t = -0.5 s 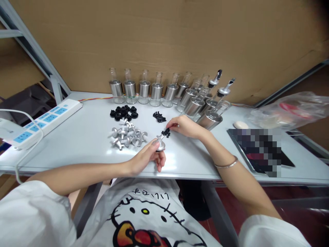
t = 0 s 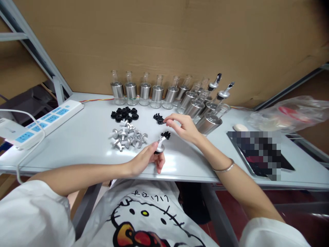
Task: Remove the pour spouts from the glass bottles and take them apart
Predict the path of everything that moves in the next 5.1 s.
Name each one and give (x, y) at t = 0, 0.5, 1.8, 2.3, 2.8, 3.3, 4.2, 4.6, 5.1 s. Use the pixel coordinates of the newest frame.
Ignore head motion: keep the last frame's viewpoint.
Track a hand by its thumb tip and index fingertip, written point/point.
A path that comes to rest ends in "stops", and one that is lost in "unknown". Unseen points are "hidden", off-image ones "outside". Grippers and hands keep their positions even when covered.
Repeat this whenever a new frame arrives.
silver pour spout body: (160, 145) (161, 145) (163, 131) (167, 135) (163, 143) (161, 148) (144, 160) (142, 151) hidden
black spout stopper cap: (158, 152) (156, 146) (159, 130) (161, 134) (156, 142) (154, 147) (110, 108) hidden hidden
left hand: (159, 140)/(160, 159) (160, 137)/(155, 151) (166, 123)/(153, 135) (163, 137)/(148, 137) (161, 147)/(146, 146) (159, 139)/(143, 152) (110, 109)/(109, 108) (111, 108)/(112, 102) (127, 157)/(137, 132)
right hand: (168, 123)/(165, 127) (163, 150)/(165, 149) (167, 132)/(167, 138) (170, 127)/(177, 143) (168, 142)/(174, 156) (162, 156)/(164, 145) (149, 157)/(150, 159) (148, 152)/(150, 151) (141, 148)/(140, 147)

